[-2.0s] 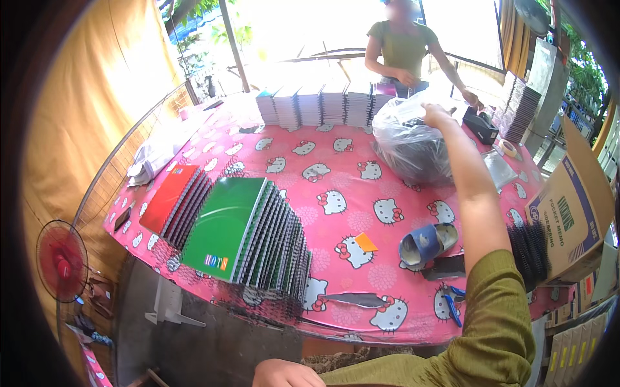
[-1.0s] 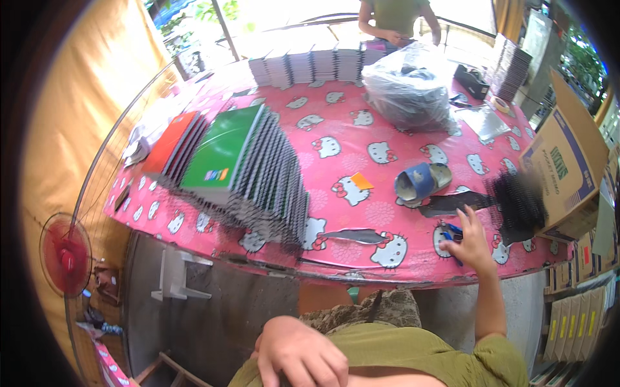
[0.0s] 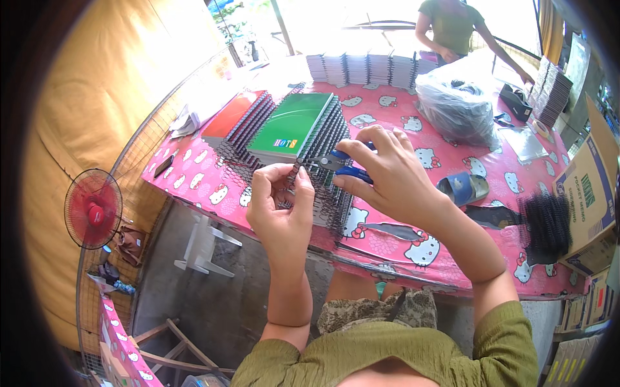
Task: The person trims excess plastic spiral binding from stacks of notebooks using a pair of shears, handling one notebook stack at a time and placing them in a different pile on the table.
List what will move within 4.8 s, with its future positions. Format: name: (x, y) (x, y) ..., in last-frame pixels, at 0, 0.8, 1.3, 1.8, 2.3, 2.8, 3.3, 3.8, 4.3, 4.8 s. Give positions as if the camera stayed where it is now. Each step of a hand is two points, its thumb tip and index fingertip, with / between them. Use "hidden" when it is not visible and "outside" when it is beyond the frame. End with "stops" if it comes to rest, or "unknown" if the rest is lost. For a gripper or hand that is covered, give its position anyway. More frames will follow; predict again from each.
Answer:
blue-handled cutting shears: (345, 164) (345, 163) (347, 167) (342, 171) (345, 178) (347, 186) (350, 190) (358, 192) (358, 195) (364, 197)
bunch of black spiral binding offcuts: hidden (284, 186) (284, 189) (288, 189) (291, 192) (292, 196) (296, 198) (300, 203) (305, 205) (304, 207)
left hand: (303, 173)/(293, 171) (296, 172)/(284, 178) (300, 173)/(286, 176) (307, 176)/(288, 176) (308, 185)/(288, 180) (308, 188)/(286, 183) (312, 194)/(290, 187) (319, 197)/(296, 192) (322, 197)/(301, 193) (321, 201)/(297, 194)
right hand: (340, 183)/(345, 146) (336, 182)/(369, 158) (341, 186)/(375, 169) (341, 191)/(369, 170) (340, 195)/(368, 180) (343, 201)/(369, 186) (345, 203)/(373, 190) (355, 205)/(379, 190) (354, 208)/(379, 194) (359, 210)/(381, 192)

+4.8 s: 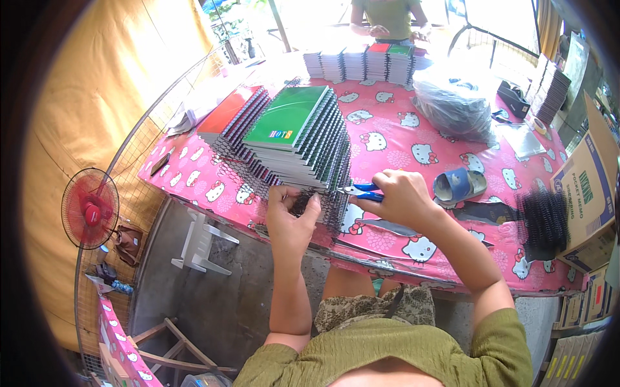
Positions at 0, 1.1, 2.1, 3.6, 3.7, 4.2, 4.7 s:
blue-handled cutting shears: (361, 192) (360, 195) (358, 200) (364, 202) (359, 203) stops
bunch of black spiral binding offcuts: (301, 203) (311, 205) (311, 213) (316, 217) stops
left hand: (319, 197)/(294, 190) (328, 196)/(307, 190) (329, 206)/(311, 201) (333, 214)/(314, 207) stops
right hand: (356, 205)/(379, 187) (358, 209)/(381, 194) (355, 212)/(377, 196) (358, 215)/(376, 193) (355, 215)/(371, 190) (353, 218)/(374, 202) (353, 218)/(372, 201)

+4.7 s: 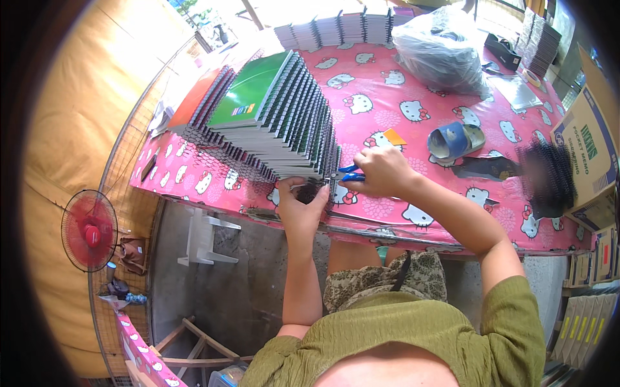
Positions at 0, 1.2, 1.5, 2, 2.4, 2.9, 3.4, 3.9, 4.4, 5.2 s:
blue-handled cutting shears: (348, 174) (355, 182) (348, 185) (350, 187) (348, 188) (349, 188) (351, 189) (350, 190) (350, 188) (357, 191)
bunch of black spiral binding offcuts: (306, 193) (303, 198) (308, 197) (310, 197) (314, 200) (315, 200) (316, 200) (319, 201) (319, 203) (314, 205)
left hand: (325, 186)/(301, 180) (320, 192)/(300, 189) (324, 193)/(302, 187) (326, 193)/(306, 190) (328, 196)/(306, 194) (330, 199)/(305, 195) stops
right hand: (345, 187)/(364, 167) (355, 194)/(371, 177) (348, 199)/(366, 185) (351, 202)/(368, 187) (348, 200)/(363, 181) (350, 202)/(363, 180) (354, 207)/(370, 189) (350, 203)/(369, 187) (354, 200)/(366, 176) (357, 202)/(372, 184)

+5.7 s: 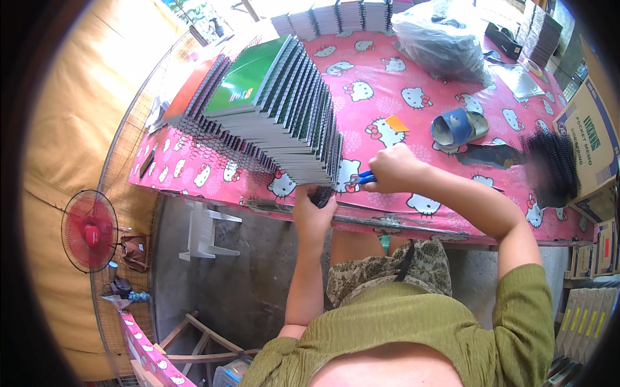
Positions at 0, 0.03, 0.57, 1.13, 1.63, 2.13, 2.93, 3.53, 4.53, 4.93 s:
blue-handled cutting shears: (363, 178) (368, 171) (400, 143) (402, 145) (400, 142) (414, 139) (312, 114) (316, 119) (336, 129) (331, 132)
bunch of black spiral binding offcuts: (321, 196) (318, 196) (408, 70) (446, 30) hidden hidden hidden hidden hidden hidden
left hand: (334, 196)/(313, 187) (334, 197)/(314, 187) (418, 62)/(417, 64) (425, 16)/(408, 10) outside outside (302, 74)/(284, 77) (310, 83)/(280, 85) (302, 69)/(298, 103) (302, 71)/(292, 104)
right hand: (366, 190)/(386, 176) (367, 181)/(388, 170) (402, 121)/(386, 142) (389, 136)/(377, 153) (395, 126)/(381, 146) (424, 118)/(397, 136) (313, 131)/(315, 91) (325, 137)/(324, 98) (338, 151)/(335, 113) (335, 144)/(337, 112)

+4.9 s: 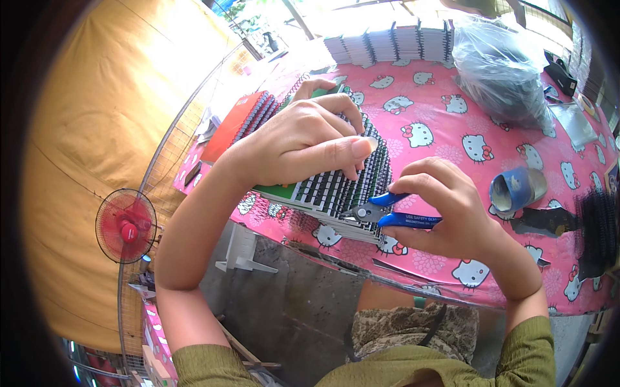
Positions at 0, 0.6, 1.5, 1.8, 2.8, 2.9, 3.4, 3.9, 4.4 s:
left hand: (359, 142)/(345, 171) (366, 150)/(348, 176) (365, 151)/(344, 173) (362, 154)/(343, 174) (342, 161)/(336, 172) (342, 160)/(336, 171) (342, 161)/(331, 172) (340, 164)/(330, 173) (336, 163)/(328, 168)
right hand: (389, 224)/(396, 188) (389, 231)/(389, 195) (389, 233)/(396, 198) (393, 235)/(402, 204) (398, 231)/(406, 195) stops

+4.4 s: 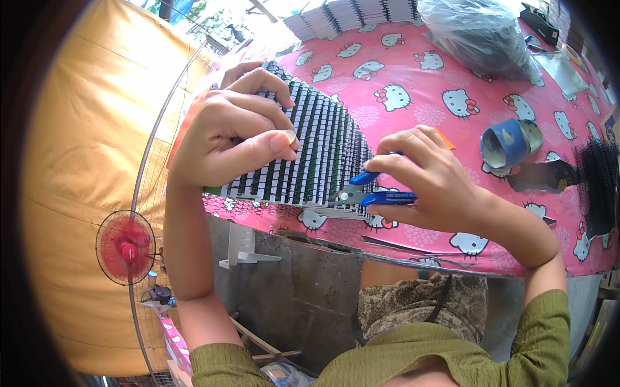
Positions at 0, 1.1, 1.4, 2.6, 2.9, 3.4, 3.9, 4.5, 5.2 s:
blue-handled cutting shears: (367, 190) (364, 197) (381, 192) (384, 189) (375, 187) (380, 193) (378, 209) (386, 194) (385, 201)
left hand: (285, 144)/(281, 150) (284, 144)/(280, 151) (272, 144)/(276, 150) (310, 199)/(361, 156) (301, 185)/(347, 158) (307, 186)/(352, 171) (306, 188)/(348, 173) (304, 191)/(342, 178) (312, 188)/(348, 176)
right hand: (377, 208)/(375, 168) (371, 199)/(385, 192) (387, 211)/(384, 173) (390, 205)/(388, 170) (380, 203)/(379, 167) (379, 210)/(383, 179) (374, 210)/(387, 204) (392, 209)/(393, 186) (390, 214)/(389, 181)

